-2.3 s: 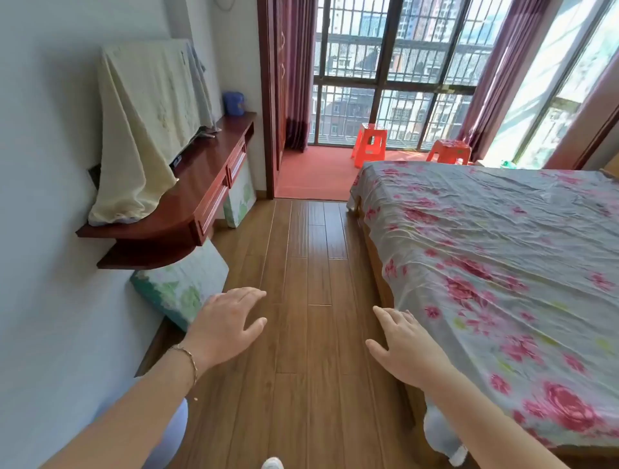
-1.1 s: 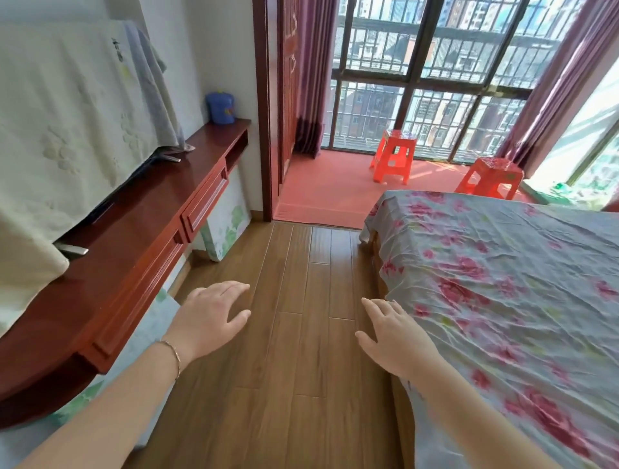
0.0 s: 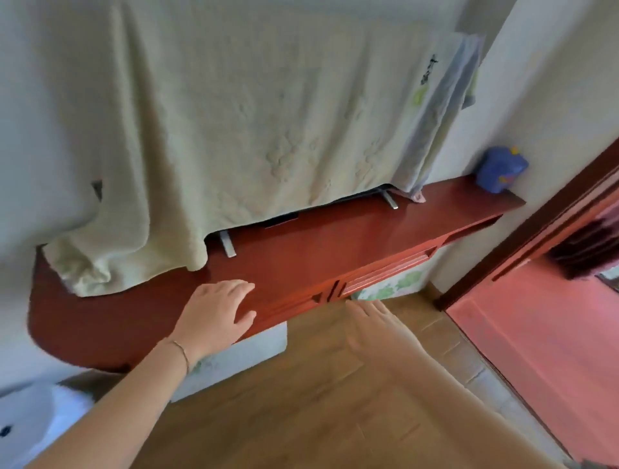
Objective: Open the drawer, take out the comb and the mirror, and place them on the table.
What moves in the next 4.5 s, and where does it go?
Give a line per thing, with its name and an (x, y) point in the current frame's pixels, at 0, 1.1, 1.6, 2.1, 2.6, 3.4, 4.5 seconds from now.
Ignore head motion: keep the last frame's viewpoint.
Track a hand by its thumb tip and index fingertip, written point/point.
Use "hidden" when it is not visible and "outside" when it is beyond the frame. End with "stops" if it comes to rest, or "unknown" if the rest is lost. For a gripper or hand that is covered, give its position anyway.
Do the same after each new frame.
red-fronted wooden drawer: (276, 313) (276, 313) (237, 337) (257, 363) (270, 396) (278, 392) (278, 392)
cream comb: hidden hidden hidden (304, 307) (304, 307) (304, 307) (296, 317)
left hand: (257, 307)/(257, 280) (191, 376)/(203, 371) (199, 360)/(211, 350) (216, 406)/(227, 392) (223, 454)/(235, 441) (304, 363)/(312, 373) (266, 371)/(256, 371)
right hand: (345, 328)/(344, 293) (300, 319)/(295, 322) (294, 325)/(291, 319) (312, 360)/(308, 354) (327, 392)/(321, 381) (320, 367)/(310, 374) (304, 339)/(311, 328)

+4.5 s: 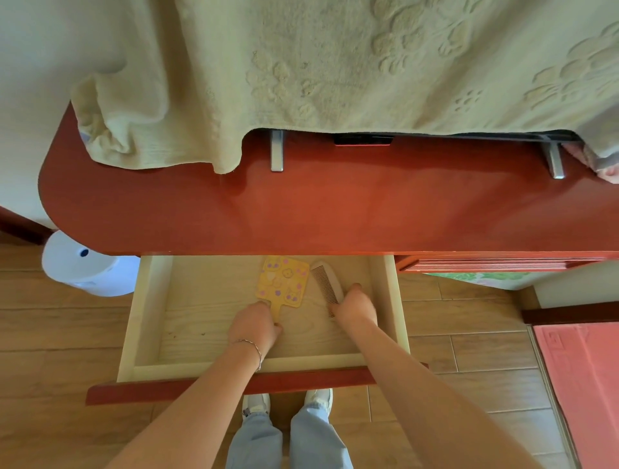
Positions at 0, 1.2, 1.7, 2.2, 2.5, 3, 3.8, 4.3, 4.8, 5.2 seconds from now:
red-fronted wooden drawer: (271, 366) (271, 366) (271, 366) (271, 366) (271, 366) (271, 366) (271, 366) (266, 360) (267, 336) (268, 292)
yellow hand mirror: (281, 287) (312, 310) (322, 186) (320, 179) (319, 180) (319, 183) stops
cream comb: (329, 282) (355, 275) (387, 193) (367, 187) (363, 188) (365, 194) stops
left hand: (275, 321)/(265, 314) (269, 334)/(274, 333) (317, 231)/(319, 239) (321, 212)/(321, 217) (324, 211)/(316, 217) (328, 217)/(314, 220) (295, 290)/(288, 262) (260, 403)/(263, 316) (251, 372)/(257, 291) (250, 316)/(248, 245)
right hand: (333, 305)/(348, 295) (365, 290)/(356, 284) (392, 216)/(385, 212) (377, 202)/(371, 202) (375, 201)/(375, 186) (378, 207)/(373, 182) (310, 321)/(311, 266) (317, 390)/(305, 314) (322, 377)/(323, 288) (325, 317)/(323, 247)

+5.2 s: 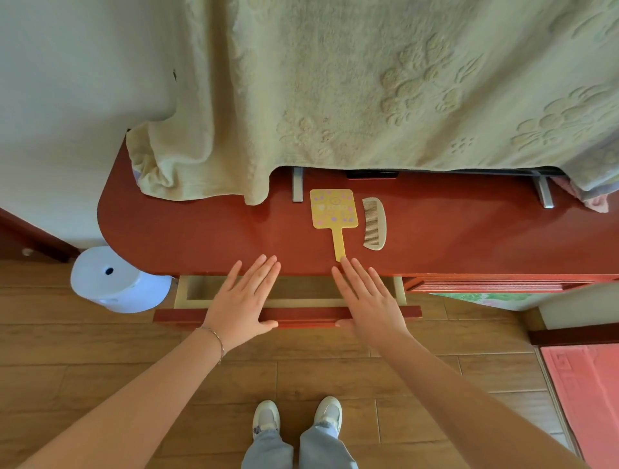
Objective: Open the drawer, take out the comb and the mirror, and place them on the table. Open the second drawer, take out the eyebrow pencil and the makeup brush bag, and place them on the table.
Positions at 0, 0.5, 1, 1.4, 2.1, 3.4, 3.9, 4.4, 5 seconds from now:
red-fronted wooden drawer: (288, 309) (292, 285) (297, 284) stops
red-fronted wooden drawer: (491, 285) (491, 285) (491, 285) (491, 285) (491, 285) (491, 285) (491, 285) (489, 286) (512, 314)
left hand: (274, 331)/(273, 267) (266, 282)/(267, 234) (308, 291)/(306, 249) (384, 325)/(396, 289) (490, 366)/(501, 331) (482, 287)/(474, 256) (502, 295)/(493, 284) (422, 291)/(423, 291) (429, 332)/(429, 333)
right hand: (340, 332)/(339, 269) (342, 283)/(344, 233) (352, 296)/(360, 252) (464, 361)/(491, 325) (597, 450)/outside (560, 282)/(554, 247) (574, 303)/(563, 294) (522, 293)/(527, 287) (535, 333)/(538, 325)

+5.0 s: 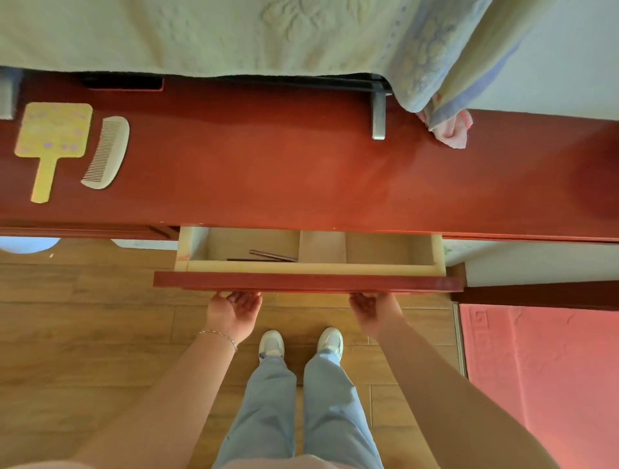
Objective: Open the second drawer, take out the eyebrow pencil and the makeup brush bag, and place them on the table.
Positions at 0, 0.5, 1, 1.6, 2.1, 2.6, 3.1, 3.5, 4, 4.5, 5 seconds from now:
red-fronted wooden drawer: (308, 275) (309, 327) (304, 341) stops
dark brown eyebrow pencil: (256, 259) (256, 259) (256, 259) (256, 259) (256, 259) (265, 324) (262, 323) (255, 313) (195, 188) (176, 157) (172, 156)
thin pale pink eyebrow pencil: (273, 255) (273, 255) (273, 255) (273, 255) (273, 255) (277, 303) (276, 301) (261, 274) (259, 175) (210, 164) (207, 164)
left hand: (225, 291)/(243, 291) (227, 337)/(243, 328) (228, 360)/(237, 348) (266, 338)/(274, 341) (238, 310)/(238, 312) (241, 316)/(235, 319) (244, 321)/(233, 322) (242, 312)/(245, 310) (184, 204)/(185, 197) (183, 163)/(167, 162) (181, 153)/(154, 147)
right hand: (361, 296)/(360, 288) (361, 346)/(360, 338) (357, 370)/(353, 365) (276, 317)/(273, 314) (290, 303)/(284, 297) (291, 303)/(287, 296) (292, 299)/(287, 294) (266, 285)/(268, 280) (253, 170)/(257, 176) (206, 157)/(212, 166) (225, 158)/(234, 173)

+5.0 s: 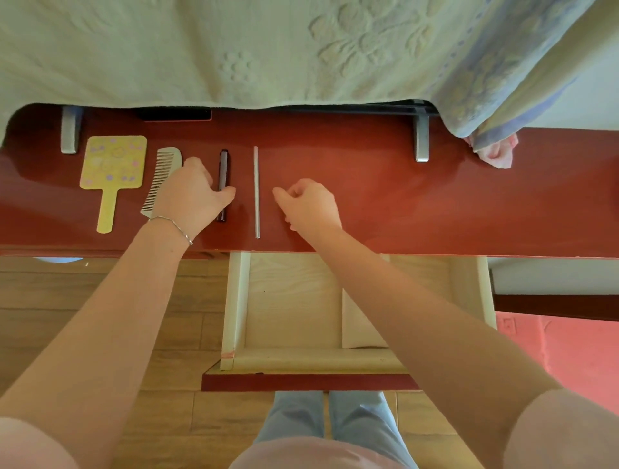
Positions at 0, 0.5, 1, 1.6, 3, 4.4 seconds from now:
red-fronted wooden drawer: (350, 366) (350, 366) (350, 366) (350, 366) (359, 367) (359, 256)
beige makeup brush bag: (360, 321) (360, 321) (384, 308) (392, 293) (327, 185) (327, 185)
left hand: (234, 184)/(209, 179) (350, 291)/(345, 301) (352, 296)/(352, 305) (351, 288)/(346, 292) (343, 405)/(358, 316) (308, 257)/(316, 201)
right hand: (277, 188)/(283, 201) (389, 285)/(393, 285) (397, 301)/(389, 300) (401, 282)/(402, 283) (392, 402)/(384, 318) (394, 263)/(410, 202)

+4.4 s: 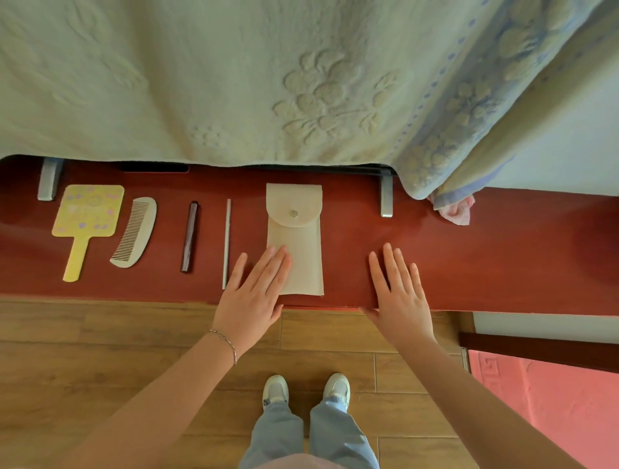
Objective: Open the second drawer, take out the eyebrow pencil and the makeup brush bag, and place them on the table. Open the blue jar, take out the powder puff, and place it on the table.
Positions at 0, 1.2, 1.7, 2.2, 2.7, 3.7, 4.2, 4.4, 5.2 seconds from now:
red-fronted wooden drawer: (324, 308) (453, 343) hidden hidden hidden hidden hidden hidden hidden
left hand: (276, 306)/(284, 253) (493, 321)/(473, 280) outside/(613, 295) outside outside outside outside outside outside
right hand: (362, 313)/(376, 255) (595, 423)/outside outside outside outside outside outside outside outside

